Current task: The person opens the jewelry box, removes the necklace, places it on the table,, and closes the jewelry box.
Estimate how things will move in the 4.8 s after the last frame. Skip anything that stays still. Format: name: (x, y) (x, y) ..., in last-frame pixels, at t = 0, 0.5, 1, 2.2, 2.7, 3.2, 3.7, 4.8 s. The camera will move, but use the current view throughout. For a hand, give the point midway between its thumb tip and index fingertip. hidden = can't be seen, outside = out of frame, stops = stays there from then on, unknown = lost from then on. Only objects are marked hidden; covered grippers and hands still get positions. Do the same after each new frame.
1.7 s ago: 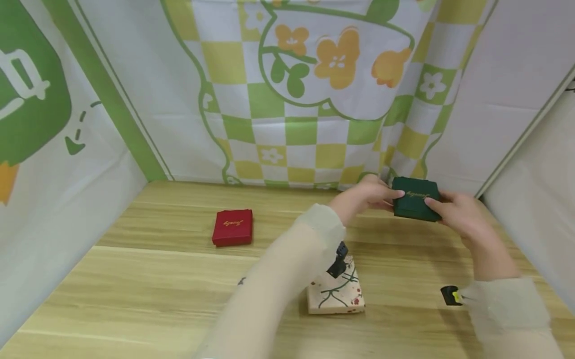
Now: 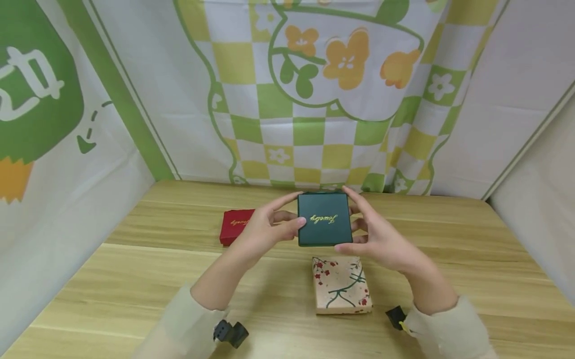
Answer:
green jewelry box lid: (324, 218) (319, 227) (324, 222) (322, 227) (322, 222) (325, 219) (326, 228) (349, 224)
left hand: (295, 205) (289, 215) (295, 226) (297, 232) (297, 228) (296, 227) (299, 232) (299, 233)
right hand: (329, 215) (323, 225) (327, 224) (325, 225) (326, 221) (327, 220) (327, 226) (346, 225)

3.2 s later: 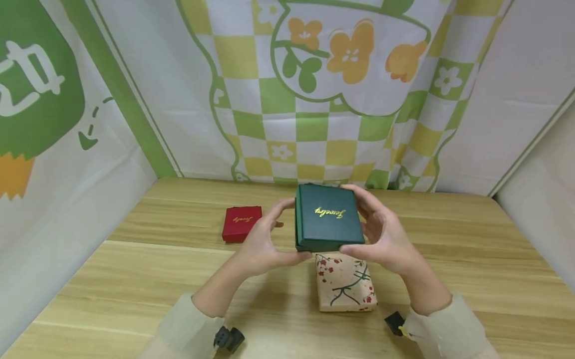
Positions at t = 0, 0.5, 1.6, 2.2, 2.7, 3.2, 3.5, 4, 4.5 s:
green jewelry box lid: (329, 215) (331, 225) (353, 221) (374, 219) (420, 228) (436, 256) (449, 272) (463, 291) hidden
green jewelry box base: (323, 227) (328, 232) (318, 234) (326, 233) (326, 227) (319, 238) (312, 242) (316, 247) (317, 247)
black foam insert: hidden hidden (314, 229) (324, 229) (325, 224) (319, 235) (312, 239) (316, 244) (317, 246)
silver necklace: hidden hidden (319, 231) (320, 231) (318, 226) (313, 236) (307, 242) (310, 246) (312, 247)
left hand: (300, 224) (302, 229) (302, 230) (300, 230) (298, 226) (293, 234) (288, 238) (291, 241) (293, 243)
right hand: (331, 216) (331, 222) (350, 222) (371, 219) (415, 228) (432, 251) (442, 267) (455, 287) unknown

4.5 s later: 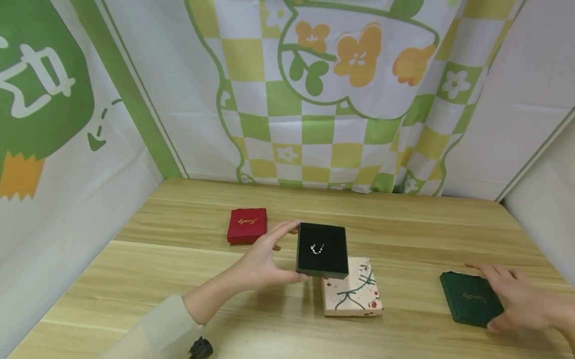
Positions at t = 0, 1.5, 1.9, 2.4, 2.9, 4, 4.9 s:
green jewelry box base: (323, 250) (325, 254) (325, 255) (326, 258) (328, 262) (324, 272) (297, 270)
black foam insert: (323, 248) (324, 252) (325, 253) (333, 253) (327, 253) (342, 235) (361, 220)
silver necklace: (317, 249) (321, 253) (323, 254) (335, 253) (332, 254) (345, 237) (365, 222)
left hand: (298, 245) (304, 251) (305, 254) (307, 254) (305, 253) (300, 266) (276, 267)

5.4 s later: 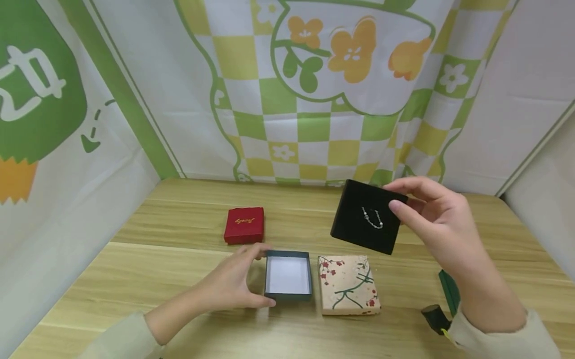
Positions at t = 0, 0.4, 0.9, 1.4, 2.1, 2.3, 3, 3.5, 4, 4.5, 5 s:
green jewelry box base: (288, 275) (286, 278) (285, 280) (285, 281) (287, 288) stops
black foam insert: (368, 216) (365, 234) (363, 241) (358, 243) (350, 242) (348, 242) (342, 240) (337, 236) (335, 239) stops
silver necklace: (372, 218) (369, 236) (366, 243) (362, 245) (353, 245) (351, 244) (344, 243) (336, 239) (332, 240) (333, 242) (338, 240)
left hand: (268, 272) (265, 274) (266, 277) (266, 278) (299, 244) (309, 238) (319, 236) (316, 234) stops
right hand: (378, 199) (373, 212) (370, 219) (364, 220) (357, 219) (354, 219) (347, 217) (336, 228) (326, 243) (326, 242) (334, 247)

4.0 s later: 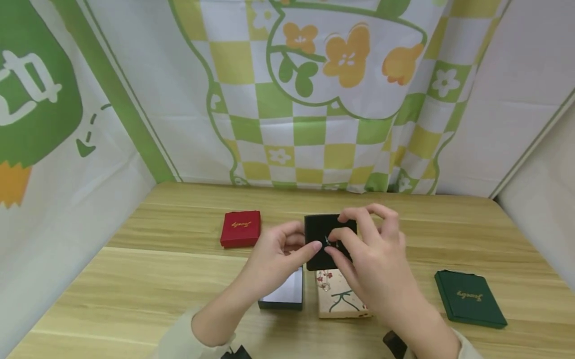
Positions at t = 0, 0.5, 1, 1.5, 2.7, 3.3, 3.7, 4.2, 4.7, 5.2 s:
black foam insert: (331, 241) (333, 244) (329, 242) (330, 242) (335, 252) (334, 252) (331, 254) (330, 254) stops
silver necklace: (328, 242) (329, 244) (334, 242) (335, 236) (342, 235) (345, 234) (348, 233) (353, 230) (359, 228) (364, 226)
left hand: (313, 240) (314, 242) (310, 240) (311, 240) (317, 249) (314, 251) (311, 254) (306, 255) (303, 257) (301, 257)
right hand: (322, 246) (322, 245) (329, 249) (332, 237) (338, 228) (343, 223) (348, 221) (356, 215) (365, 209) (376, 204)

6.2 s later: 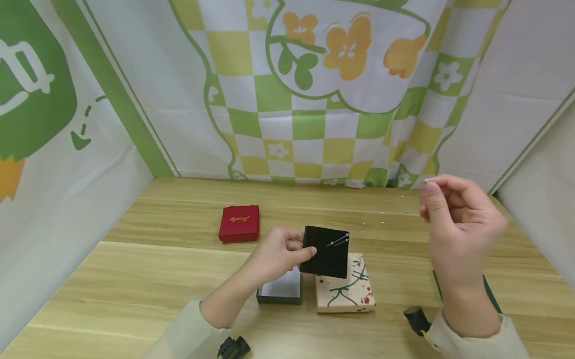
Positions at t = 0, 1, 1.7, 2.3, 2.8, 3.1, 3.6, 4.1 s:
silver necklace: (385, 216) (434, 214) (383, 192) (367, 178) (364, 175) (361, 176) (368, 186) (374, 199)
right hand: (413, 185) (424, 178) (372, 167) (358, 151) (355, 143) (353, 145) (366, 154) (388, 165)

